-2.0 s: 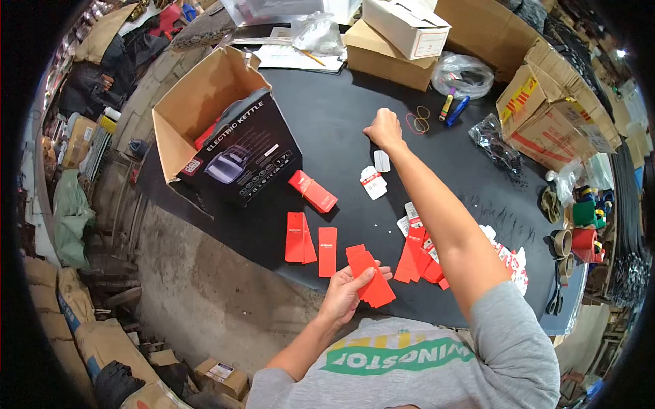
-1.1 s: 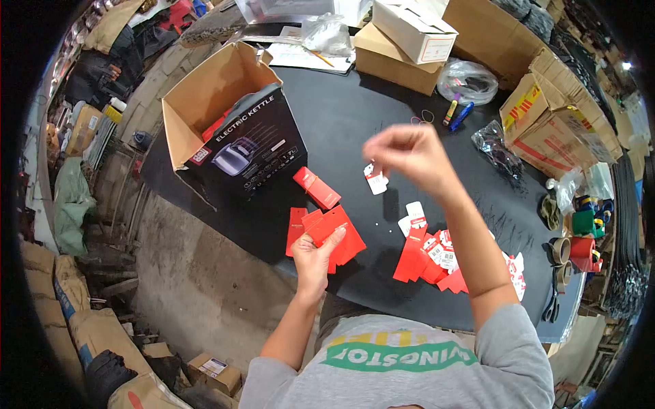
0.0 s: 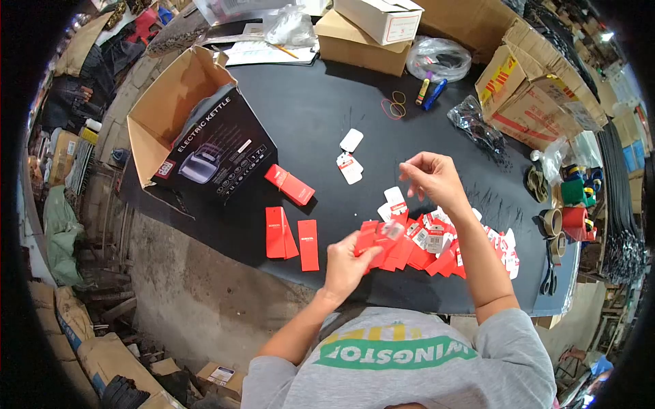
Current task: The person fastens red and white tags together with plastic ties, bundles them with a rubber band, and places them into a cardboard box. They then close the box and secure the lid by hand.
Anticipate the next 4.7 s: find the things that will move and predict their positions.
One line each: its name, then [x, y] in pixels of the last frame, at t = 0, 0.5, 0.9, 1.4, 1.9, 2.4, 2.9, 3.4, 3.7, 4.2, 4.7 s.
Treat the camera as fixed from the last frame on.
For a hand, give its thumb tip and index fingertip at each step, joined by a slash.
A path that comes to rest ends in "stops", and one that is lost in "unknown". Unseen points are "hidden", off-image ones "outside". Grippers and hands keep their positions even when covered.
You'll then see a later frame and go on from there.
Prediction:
fanned bunch of red tags: [372, 243] [350, 249] [340, 248] [322, 235] [317, 226] [337, 227] [348, 230] [345, 253] [346, 250] [326, 239] [315, 222]
white barcode tag: [352, 175] [352, 175] [352, 175] [325, 135] [352, 234] [361, 232] [401, 230] [401, 228] [401, 228] [401, 228] hidden
white barcode tag: [351, 140] [351, 140] [351, 140] [351, 140] [351, 140] [351, 140] [351, 140] [351, 140] [351, 140] [352, 129] [353, 232]
left hand: [381, 248]/[376, 233] [351, 241]/[352, 228] [340, 242]/[348, 236] [322, 227]/[324, 220] [324, 228]/[321, 222] [338, 225]/[336, 217] [349, 229]/[347, 222] [361, 252]/[357, 245] [346, 244]/[355, 235] [331, 233]/[337, 230] [328, 220]/[323, 215]
right hand: [402, 166]/[405, 172] [349, 122]/[354, 119] [342, 119]/[347, 116] [331, 110]/[331, 111] [332, 222]/[322, 200] [352, 205]/[353, 209] [374, 180]/[374, 187] [385, 150]/[390, 151] [350, 110]/[357, 110] [332, 95]/[335, 99] [333, 213]/[327, 201]

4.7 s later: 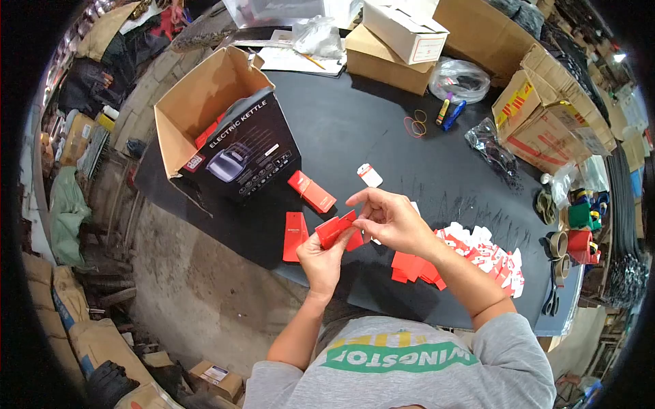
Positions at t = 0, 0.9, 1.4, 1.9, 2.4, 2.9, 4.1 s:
fanned bunch of red tags: [337, 229] [387, 247] [374, 255] [356, 238] [358, 235] [344, 221] [411, 256]
white barcode tag: [377, 240] [449, 252] hidden hidden hidden hidden hidden
white barcode tag: [369, 176] [369, 176] [369, 176] [369, 176] [369, 176] [394, 182] [450, 256]
left hand: [350, 229]/[346, 223] [399, 254]/[395, 243] [377, 248]/[382, 243] [365, 238]/[367, 234] [367, 234]/[368, 229] [351, 220]/[350, 215] [418, 260]/[416, 249]
right hand: [357, 221]/[352, 210] [415, 170]/[415, 177] [383, 136]/[392, 135] [377, 135]/[380, 134] [380, 131]/[382, 132] [362, 153]/[358, 147] [442, 171]/[440, 175]

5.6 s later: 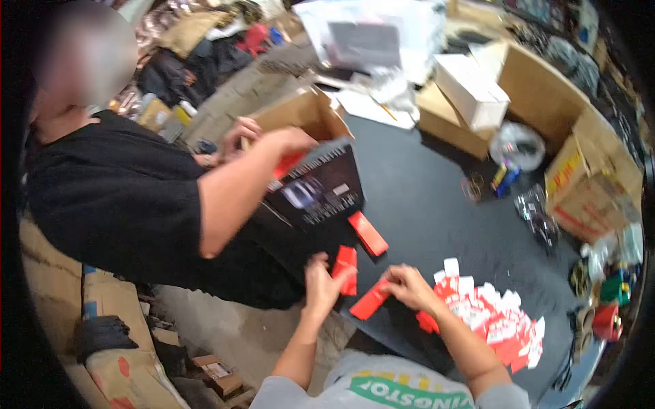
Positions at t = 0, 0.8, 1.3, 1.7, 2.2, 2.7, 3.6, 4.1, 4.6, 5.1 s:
loose stack of red tags: [346, 270] [359, 266] [374, 275] [375, 273] [377, 270] [409, 259] [405, 236] [373, 229] [373, 232] [368, 232]
thin stack of red tags: [372, 299] [370, 309] [381, 284] hidden hidden hidden hidden hidden hidden hidden
left hand: [350, 269]/[326, 257] [361, 278]/[351, 264] [370, 286]/[369, 265] [382, 287]/[388, 276] [376, 277]/[373, 264] [368, 249]/[364, 241] [362, 220]/[358, 221] [362, 218]/[356, 221] stops
right hand: [380, 286]/[384, 284] [379, 299]/[381, 295] [380, 283]/[385, 280] [395, 275]/[397, 260] [398, 279]/[414, 257] [415, 262]/[415, 253] [413, 232]/[404, 229] [385, 242]/[383, 226] [382, 254]/[375, 236] [380, 251]/[373, 237]

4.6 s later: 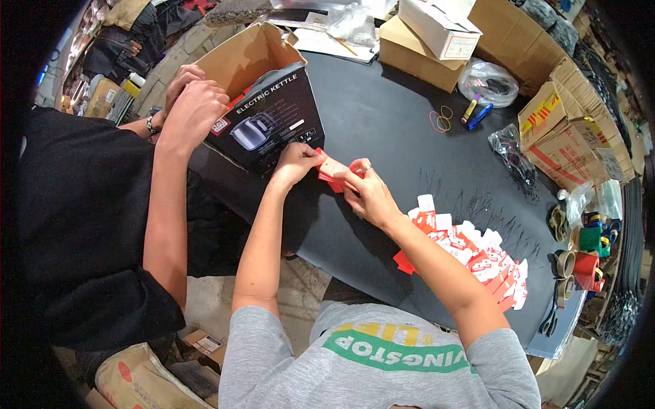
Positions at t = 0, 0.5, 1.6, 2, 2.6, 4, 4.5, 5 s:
thick banded stack of red tags: [334, 174] [331, 173] [322, 166] [327, 167] [323, 171] [318, 175] [323, 183] [323, 169]
left hand: [323, 158]/[318, 159] [321, 154]/[317, 153] [326, 166]/[320, 168] [315, 152]/[310, 150] [314, 157]/[312, 145] [315, 189]/[304, 159] [321, 193]/[316, 169] [321, 183]/[315, 156]
right hand: [349, 192]/[339, 173] [347, 190]/[338, 174] [330, 177]/[330, 163] [323, 173]/[338, 150] [318, 185]/[336, 163] [325, 172]/[330, 170] [317, 183]/[324, 179] [330, 175]/[334, 176]

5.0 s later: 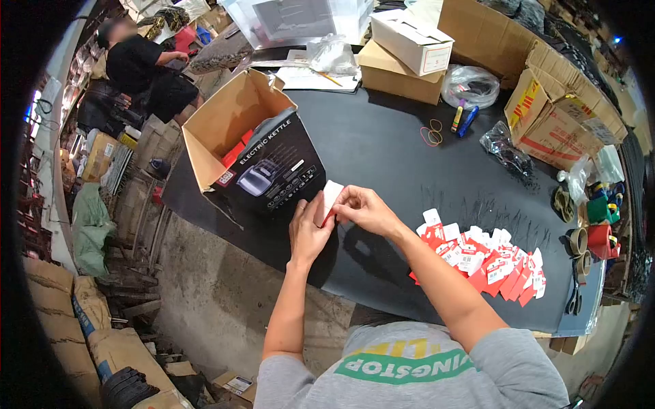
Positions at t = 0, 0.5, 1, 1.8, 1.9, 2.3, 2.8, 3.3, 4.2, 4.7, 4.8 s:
thick banded stack of red tags: [329, 203] [344, 201] [350, 202] [353, 201] [354, 201] [366, 197] [393, 230] [289, 186] hidden hidden hidden
yellow rubber band: hidden [354, 206] [369, 210] [379, 208] [386, 204] [389, 199] [399, 230] [291, 185] hidden hidden hidden
left hand: [329, 217]/[319, 192] [347, 216]/[330, 194] [345, 213]/[346, 200] [338, 212]/[355, 204] [339, 213]/[354, 202] [365, 217]/[350, 188] [378, 249]/[389, 216] [296, 239]/[250, 199] [287, 236]/[284, 227] [187, 229]/[192, 211] [159, 210]/[162, 195]
right hand: [336, 209]/[340, 208] [371, 220]/[385, 222] [420, 228]/[403, 231] [437, 226]/[418, 211] [453, 202]/[428, 175] [418, 198]/[413, 158] [393, 248]/[383, 200] [320, 197]/[277, 163] [244, 93]/[227, 92] [283, 102]/[288, 105] [275, 103]/[282, 103]

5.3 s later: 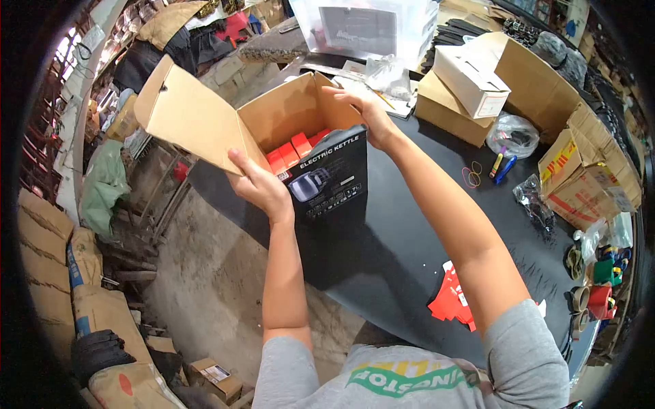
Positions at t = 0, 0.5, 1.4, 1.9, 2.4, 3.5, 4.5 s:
electric kettle cardboard box: [305, 151] [303, 164] [299, 163] [300, 167] [297, 164] [296, 157] [292, 161]
left hand: [233, 149]/[231, 142] [209, 113]/[230, 117] [213, 107]/[222, 115] [181, 138]/[224, 125] [203, 155]/[230, 149] [312, 185]/[305, 182] unknown
right hand: [342, 99]/[331, 90] [285, 236]/[273, 204] [367, 101]/[357, 95] [355, 108]/[345, 119] [353, 111]/[355, 123] [344, 137]/[345, 127] [337, 167]/[316, 141]

